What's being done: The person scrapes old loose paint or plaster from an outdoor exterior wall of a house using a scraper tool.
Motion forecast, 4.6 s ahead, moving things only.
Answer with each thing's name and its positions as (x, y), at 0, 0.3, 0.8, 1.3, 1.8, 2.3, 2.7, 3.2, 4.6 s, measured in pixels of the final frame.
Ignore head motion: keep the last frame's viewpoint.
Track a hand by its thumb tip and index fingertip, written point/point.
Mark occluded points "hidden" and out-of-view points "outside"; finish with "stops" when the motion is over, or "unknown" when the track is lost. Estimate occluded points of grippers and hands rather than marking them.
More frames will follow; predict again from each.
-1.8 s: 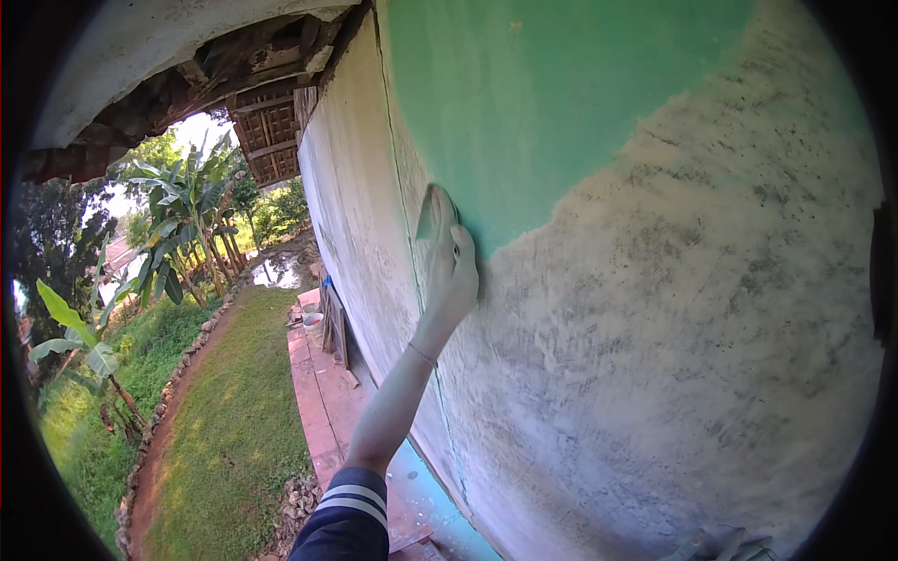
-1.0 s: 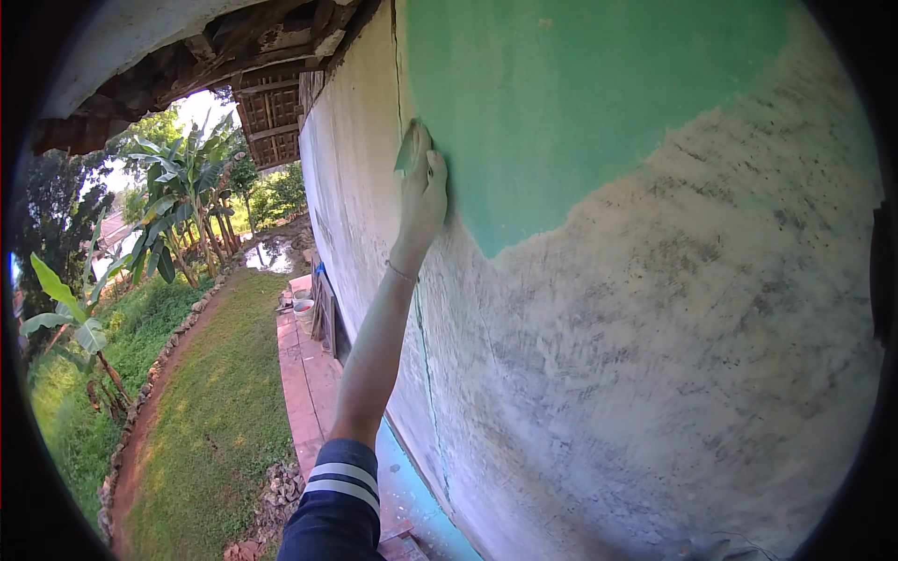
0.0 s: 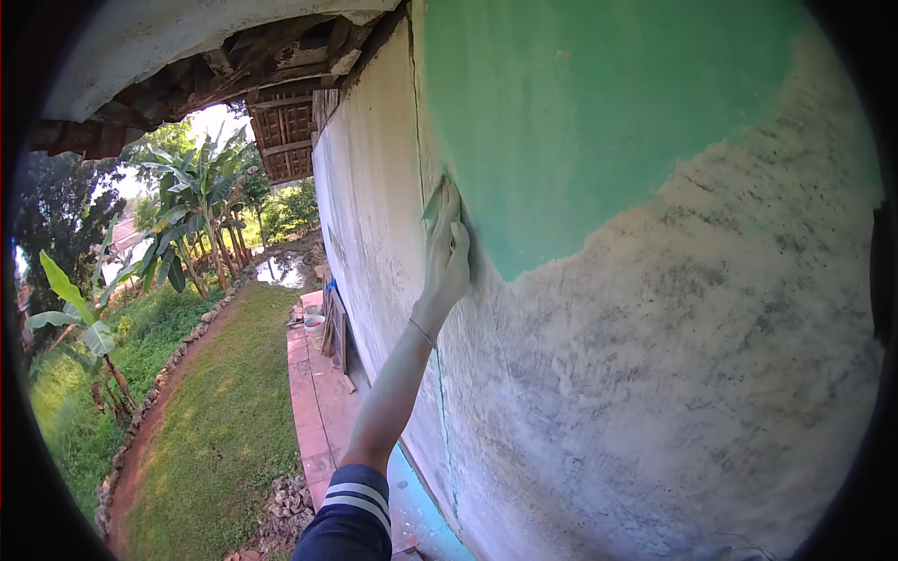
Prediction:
folded green-dusted sandpaper sheet: (441, 201) (397, 111) (402, 141) (468, 254) (434, 254) (511, 303) (438, 246) (506, 290) (499, 280)
left hand: (442, 192)/(437, 163) (423, 179)/(413, 150) (430, 144)/(421, 127) (496, 262)/(462, 234) (496, 265)/(454, 239) (511, 259)/(470, 232) (515, 274)/(474, 237) (515, 273)/(471, 232) (536, 277)/(493, 248)
right hand: (687, 553)/(727, 551) (693, 541)/(732, 537) (694, 544)/(734, 539) (699, 542)/(740, 537) (694, 546)/(741, 540) (692, 548)/(734, 541) (692, 548)/(728, 540) (690, 550)/(731, 543) (685, 551)/(724, 547)

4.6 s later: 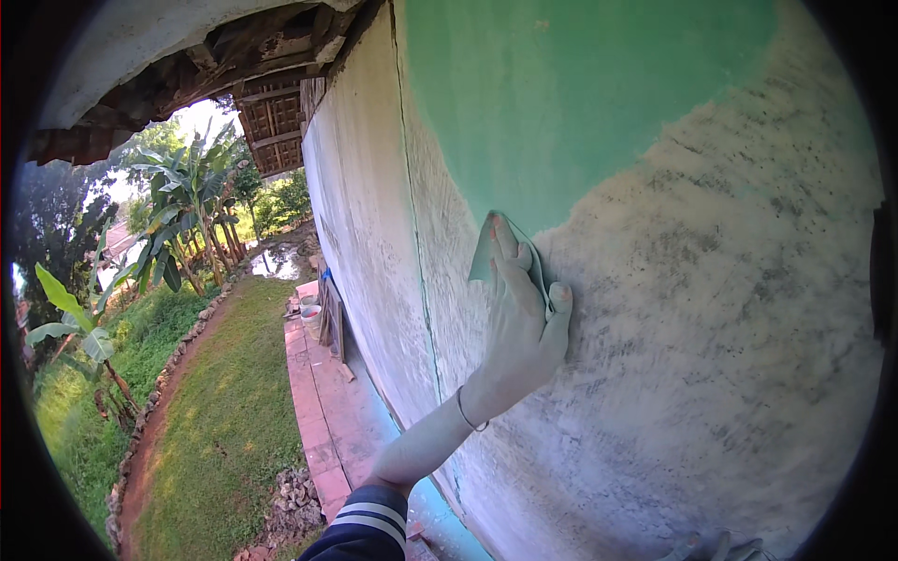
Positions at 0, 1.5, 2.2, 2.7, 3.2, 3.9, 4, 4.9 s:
folded green-dusted sandpaper sheet: (502, 254) (512, 285) (523, 279) (523, 291) (509, 259) (512, 260) (465, 218) outside
left hand: (541, 249)/(496, 221) (531, 268)/(499, 244) (528, 259)/(496, 238) (554, 295)/(498, 239) (548, 260)/(515, 236) (529, 250)/(506, 234) (514, 239)/(482, 219) outside
right hand: (693, 539)/(732, 536) (706, 526)/(732, 523) (708, 528)/(733, 528) (701, 541)/(727, 539) (705, 534)/(732, 535) stops

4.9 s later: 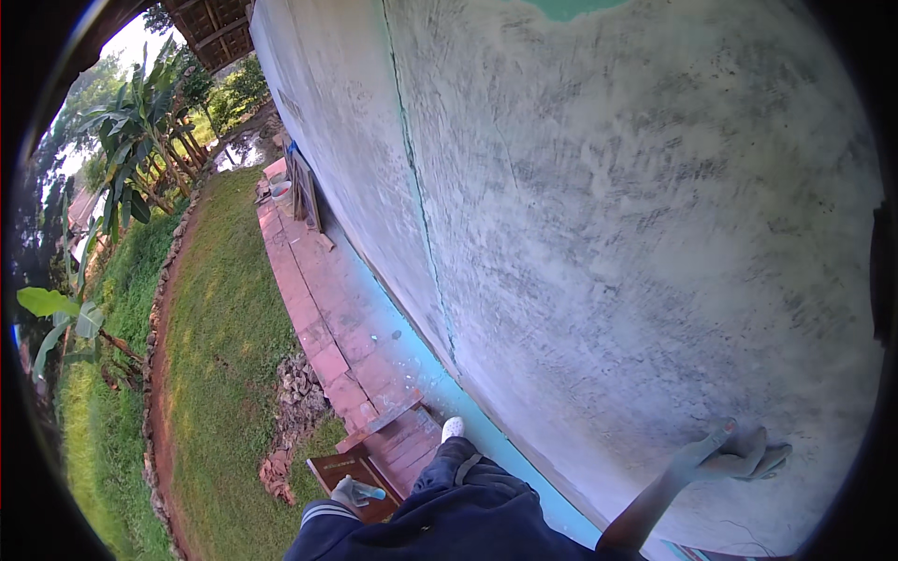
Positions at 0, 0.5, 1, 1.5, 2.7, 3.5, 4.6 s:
folded green-dusted sandpaper sheet: (365, 491) (393, 387) (475, 404) (482, 422) (793, 519) (784, 522) hidden
left hand: (348, 469)/(365, 476) (377, 380)/(382, 378) (471, 380)/(476, 383) (494, 406)/(490, 400) (585, 363)/(609, 310) stops
right hand: (734, 421)/(763, 423) (683, 468)/(717, 457) (506, 417)/(513, 397) (493, 418)/(493, 405) unknown

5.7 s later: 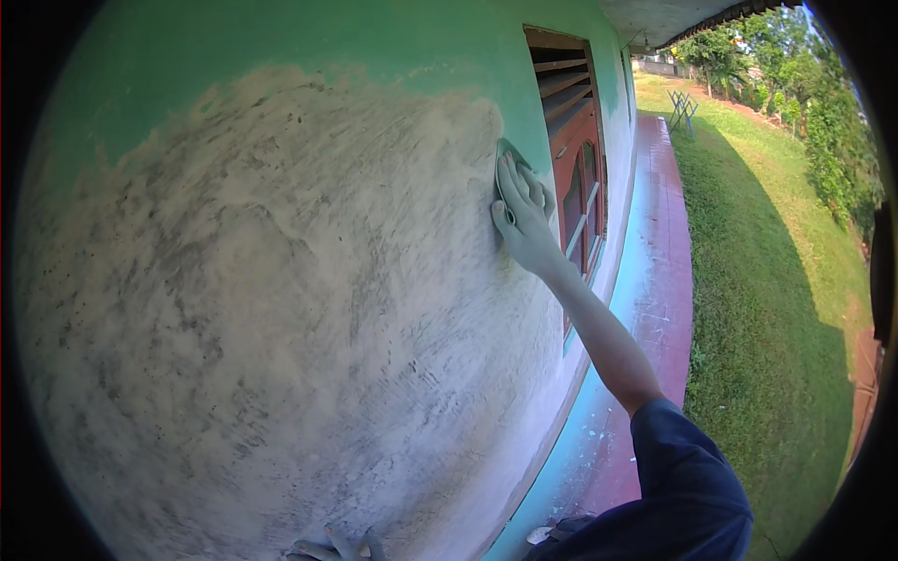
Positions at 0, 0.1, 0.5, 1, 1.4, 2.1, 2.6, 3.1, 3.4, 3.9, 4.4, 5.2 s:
folded green-dusted sandpaper sheet: (515, 171) (514, 241) (509, 223) (490, 262) (510, 186) (508, 167) (535, 181) (476, 192) (489, 195) (506, 190) (549, 180) (520, 182)
right hand: (498, 209)/(507, 167) (495, 271)/(505, 229) (490, 240)/(499, 199) (476, 260)/(490, 216) (477, 210)/(496, 177) (489, 181)/(503, 161) (506, 196)/(513, 172) (499, 202)/(503, 173) (494, 218)/(494, 189) (500, 208)/(499, 184) (516, 202)/(516, 177) (495, 221)/(493, 192)

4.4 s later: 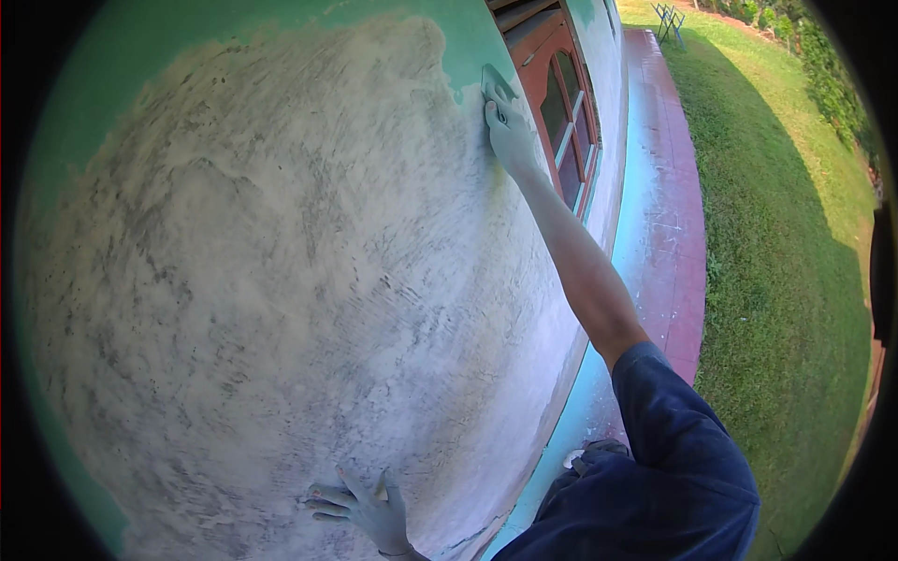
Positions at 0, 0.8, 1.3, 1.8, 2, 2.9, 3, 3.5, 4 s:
folded green-dusted sandpaper sheet: (497, 90) (464, 97) (399, 146) (445, 120) (488, 103) (487, 128) (489, 131) (501, 126) (436, 49)
right hand: (466, 117)/(463, 94) (445, 138)/(439, 112) (422, 162)/(412, 133) (456, 130)/(452, 109) (481, 121)/(476, 104) (474, 149)/(484, 115) (477, 153)/(484, 119) (489, 145)/(490, 121) (425, 85)/(422, 48)

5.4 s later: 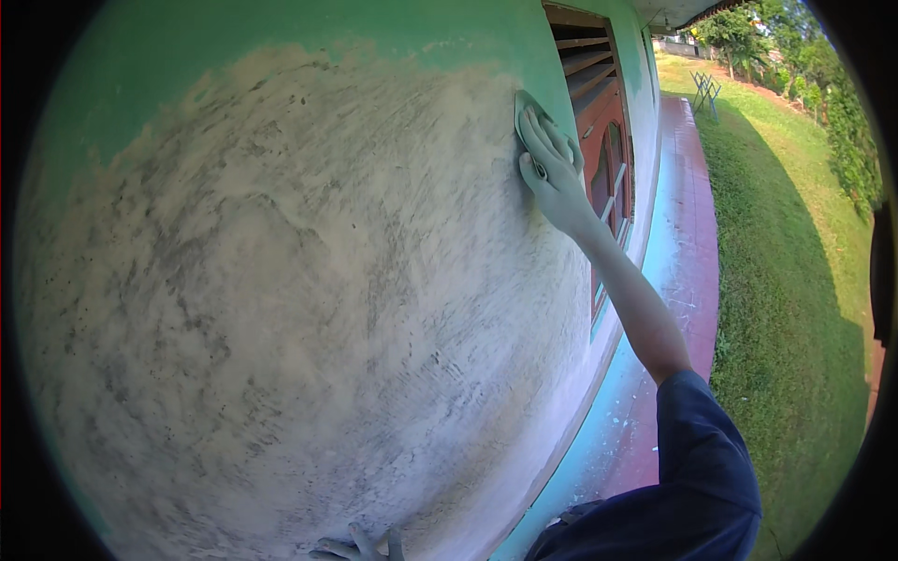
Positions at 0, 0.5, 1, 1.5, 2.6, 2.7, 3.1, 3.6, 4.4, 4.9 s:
folded green-dusted sandpaper sheet: (535, 123) (541, 176) (532, 208) (538, 220) (531, 80) (533, 109) (537, 89) (534, 95) (514, 136) (476, 81)
right hand: (521, 162)/(523, 121) (527, 198)/(529, 158) (518, 227)/(526, 184) (520, 239)/(528, 198) (519, 115)/(525, 82) (520, 148)/(526, 110) (516, 125)/(528, 89) (511, 139)/(523, 99) (491, 184)/(505, 137) (446, 126)/(445, 82)

